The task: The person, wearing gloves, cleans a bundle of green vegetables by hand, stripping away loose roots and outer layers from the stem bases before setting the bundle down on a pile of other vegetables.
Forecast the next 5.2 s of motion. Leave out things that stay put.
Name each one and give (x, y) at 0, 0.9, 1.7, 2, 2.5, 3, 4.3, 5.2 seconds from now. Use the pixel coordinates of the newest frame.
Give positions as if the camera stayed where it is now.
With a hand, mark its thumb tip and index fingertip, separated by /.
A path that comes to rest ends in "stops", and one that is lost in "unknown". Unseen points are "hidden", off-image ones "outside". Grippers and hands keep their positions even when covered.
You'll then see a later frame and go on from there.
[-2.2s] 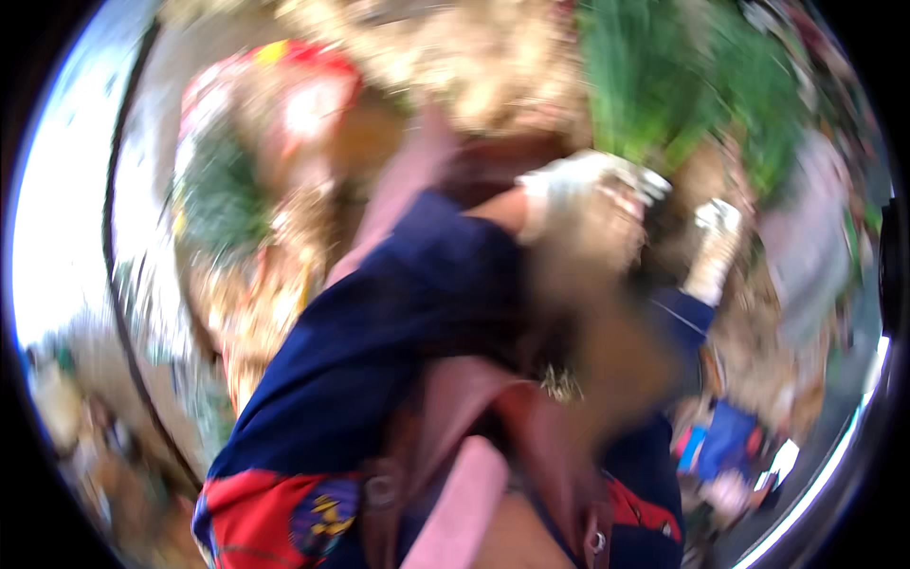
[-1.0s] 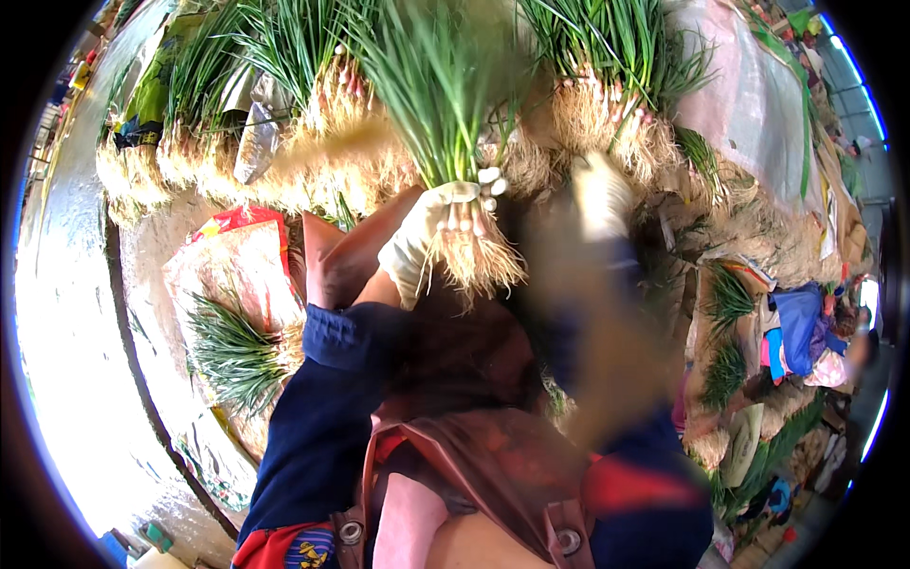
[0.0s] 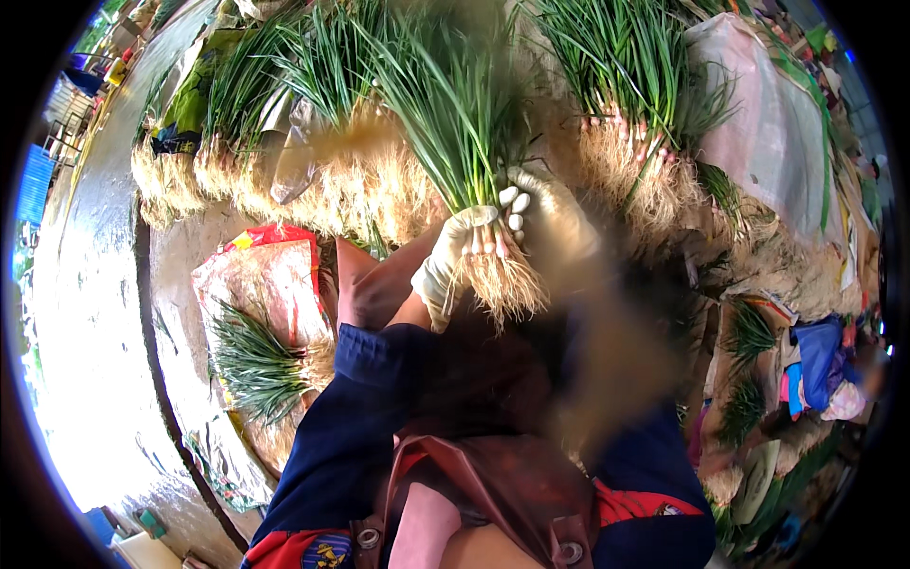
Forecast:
bundle of green onions: (471, 182) (481, 118) (491, 161) (499, 161) (500, 157) (497, 153) (491, 168) (491, 171)
left hand: (490, 213)/(515, 196) (499, 141)/(517, 141) (515, 186)/(533, 197) (526, 185)/(542, 190) (516, 181)/(547, 177) (524, 187)/(531, 187) (505, 193)/(523, 204) (497, 206)/(527, 201)
right hand: (516, 172)/(507, 180) (586, 165)/(601, 164) (534, 157)/(534, 152) (557, 156)/(558, 154) (558, 149)/(544, 149) (582, 153)/(595, 147) (582, 162)/(572, 163) (532, 185)/(522, 164)

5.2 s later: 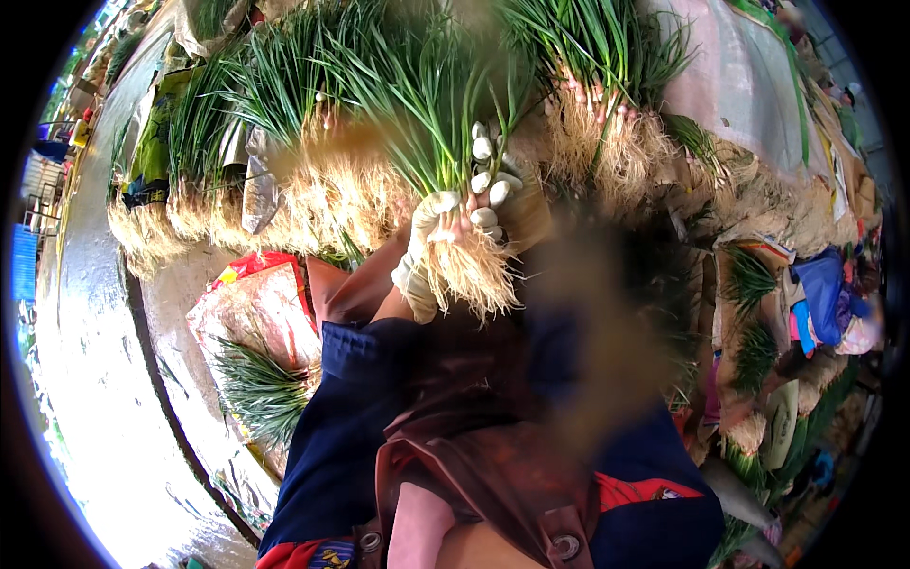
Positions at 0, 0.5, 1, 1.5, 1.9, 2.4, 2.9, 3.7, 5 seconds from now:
bundle of green onions: (441, 164) (385, 120) (410, 139) (426, 153) (447, 153) (447, 159) (440, 159) (441, 162) (461, 160)
left hand: (453, 198)/(484, 187) (397, 151)/(443, 116) (435, 162)/(454, 171) (447, 186)/(461, 183) (469, 179)/(485, 187) (474, 184)/(494, 188) (455, 189)/(479, 171) (449, 189)/(467, 188) (486, 183)/(503, 193)
right hand: (489, 169)/(475, 149) (538, 225)/(552, 218) (490, 99)/(483, 103) (504, 145)/(499, 152) (612, 77)/(633, 81) (492, 124)/(495, 121) (518, 126)/(522, 79) (499, 159)/(498, 159) (527, 154)/(531, 145)

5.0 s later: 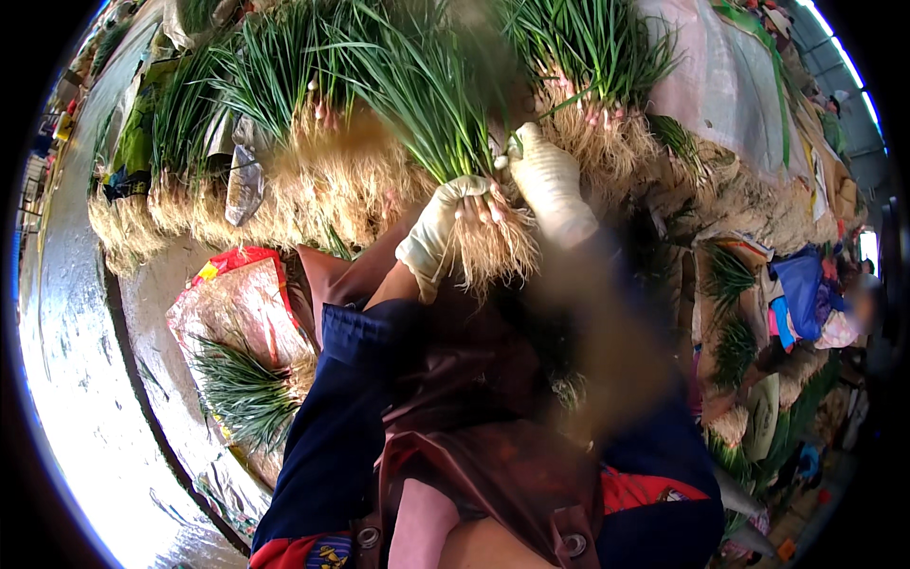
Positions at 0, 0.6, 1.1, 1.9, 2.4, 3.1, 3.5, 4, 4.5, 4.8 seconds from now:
left hand: (482, 176)/(497, 187) (475, 188)/(491, 197) (476, 193)/(489, 200) (471, 188)/(495, 195) (475, 188)/(488, 196) (460, 188)/(491, 179) (474, 190)/(492, 187) (486, 193)/(504, 200) (467, 190)/(489, 192) (456, 190)/(471, 194)
right hand: (520, 150)/(524, 142) (537, 170)/(548, 139) (515, 176)/(506, 168) (537, 166)/(547, 164) (505, 171)/(499, 155) (536, 160)/(536, 170) (611, 115)/(628, 120) (514, 150)/(507, 155) (626, 102)/(624, 108) (548, 189)/(544, 177)

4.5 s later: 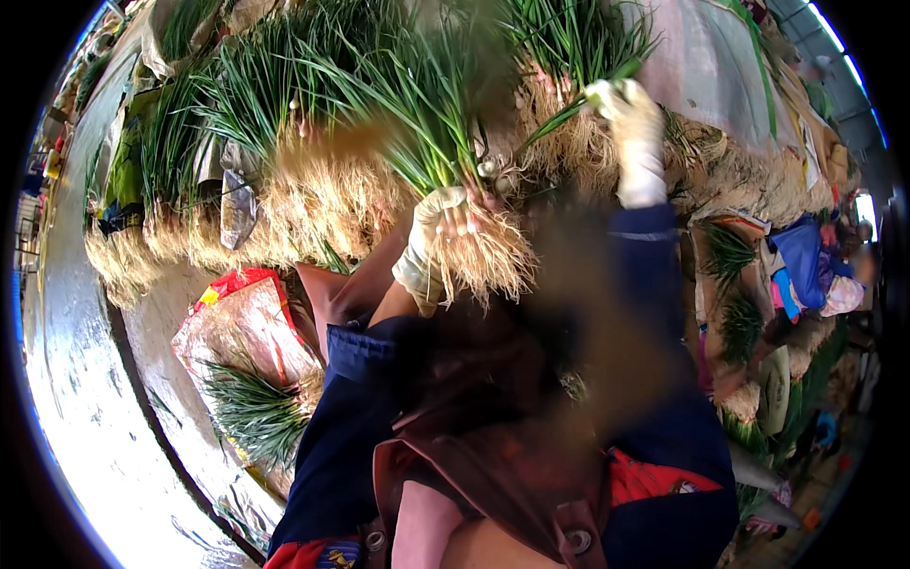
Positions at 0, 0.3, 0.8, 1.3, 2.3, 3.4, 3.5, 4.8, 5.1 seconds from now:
left hand: (450, 193)/(471, 193) (439, 195)/(454, 197) (469, 198)/(488, 205) (467, 201)/(487, 189) (461, 192)/(482, 191) (456, 195)/(478, 192) (455, 194)/(478, 190) (451, 197)/(473, 195) (452, 200)/(481, 193)
right hand: (599, 89)/(598, 94) (530, 184)/(525, 172) (498, 153)/(496, 147) (534, 152)/(512, 152) (589, 123)/(604, 124) (487, 139)/(499, 140) (488, 137)/(498, 139) (536, 148)/(554, 144) (504, 129)/(504, 137)

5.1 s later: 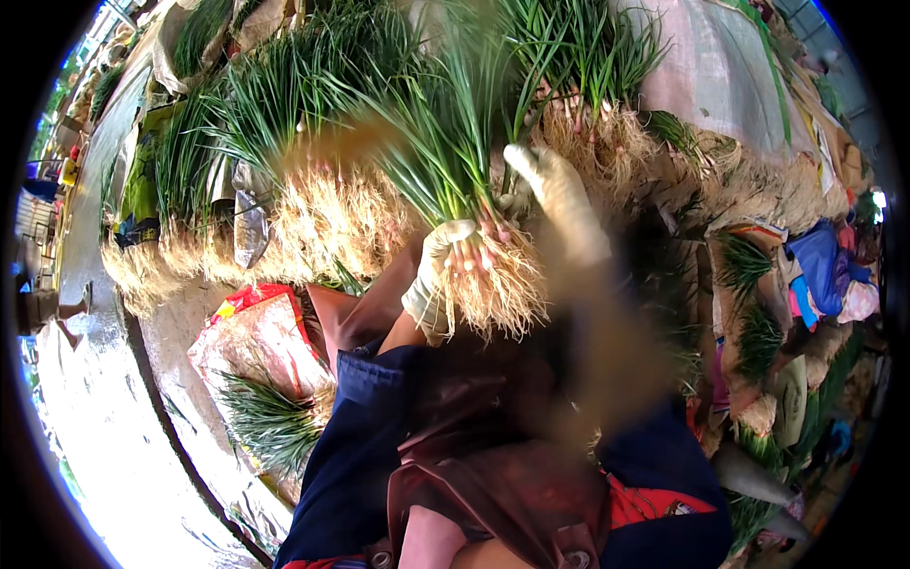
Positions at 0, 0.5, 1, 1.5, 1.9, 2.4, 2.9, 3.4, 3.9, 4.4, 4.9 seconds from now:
bundle of green onions: (458, 196) (453, 194) (422, 194) (434, 193) (450, 194) (473, 179) (438, 202) (449, 208) (460, 204) (419, 203) (432, 199)
left hand: (461, 225)/(492, 216) (463, 219)/(477, 217) (436, 226)/(451, 226) (439, 219)/(458, 213) (456, 224)/(480, 216) (470, 217)/(489, 211) (444, 234)/(468, 223) (442, 237)/(471, 237) (455, 241)/(482, 224) (429, 237)/(450, 223) (435, 233)/(453, 226)
right hand: (513, 151)/(515, 157) (510, 149)/(495, 151) (503, 135)/(472, 129) (533, 206)/(540, 202) (561, 113)/(565, 121) (514, 155)/(517, 156) (558, 247)/(570, 248) (531, 159)/(525, 160) (556, 155)/(557, 168) (467, 188)/(464, 182) (591, 112)/(592, 110)

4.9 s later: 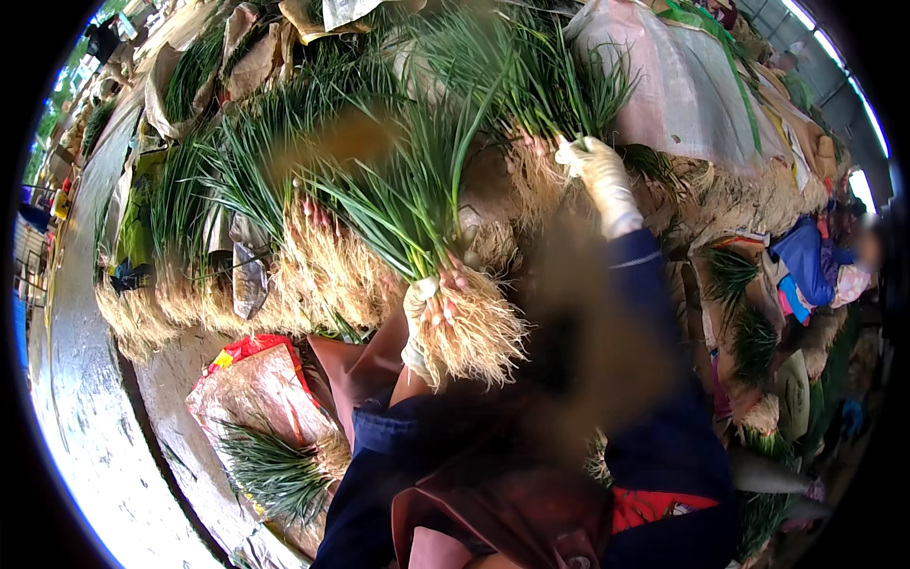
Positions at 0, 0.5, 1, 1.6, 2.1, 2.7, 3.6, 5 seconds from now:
bundle of green onions: (424, 250) (430, 252) (437, 245) (407, 253) (416, 248) (422, 248) (400, 250) (395, 255)
left hand: (429, 282)/(445, 274) (432, 283)/(450, 272) (447, 272)/(465, 265) (422, 274)/(443, 265) (421, 270)/(437, 255) (426, 275)/(443, 264) (416, 284)/(430, 271) (427, 275)/(439, 267)
right hand: (565, 152)/(566, 150) (571, 314)/(578, 301) (489, 206)/(489, 196) (525, 154)/(522, 173) (509, 227)/(519, 220) (463, 212)/(456, 220) (478, 201)/(478, 196) (490, 217)/(492, 217)

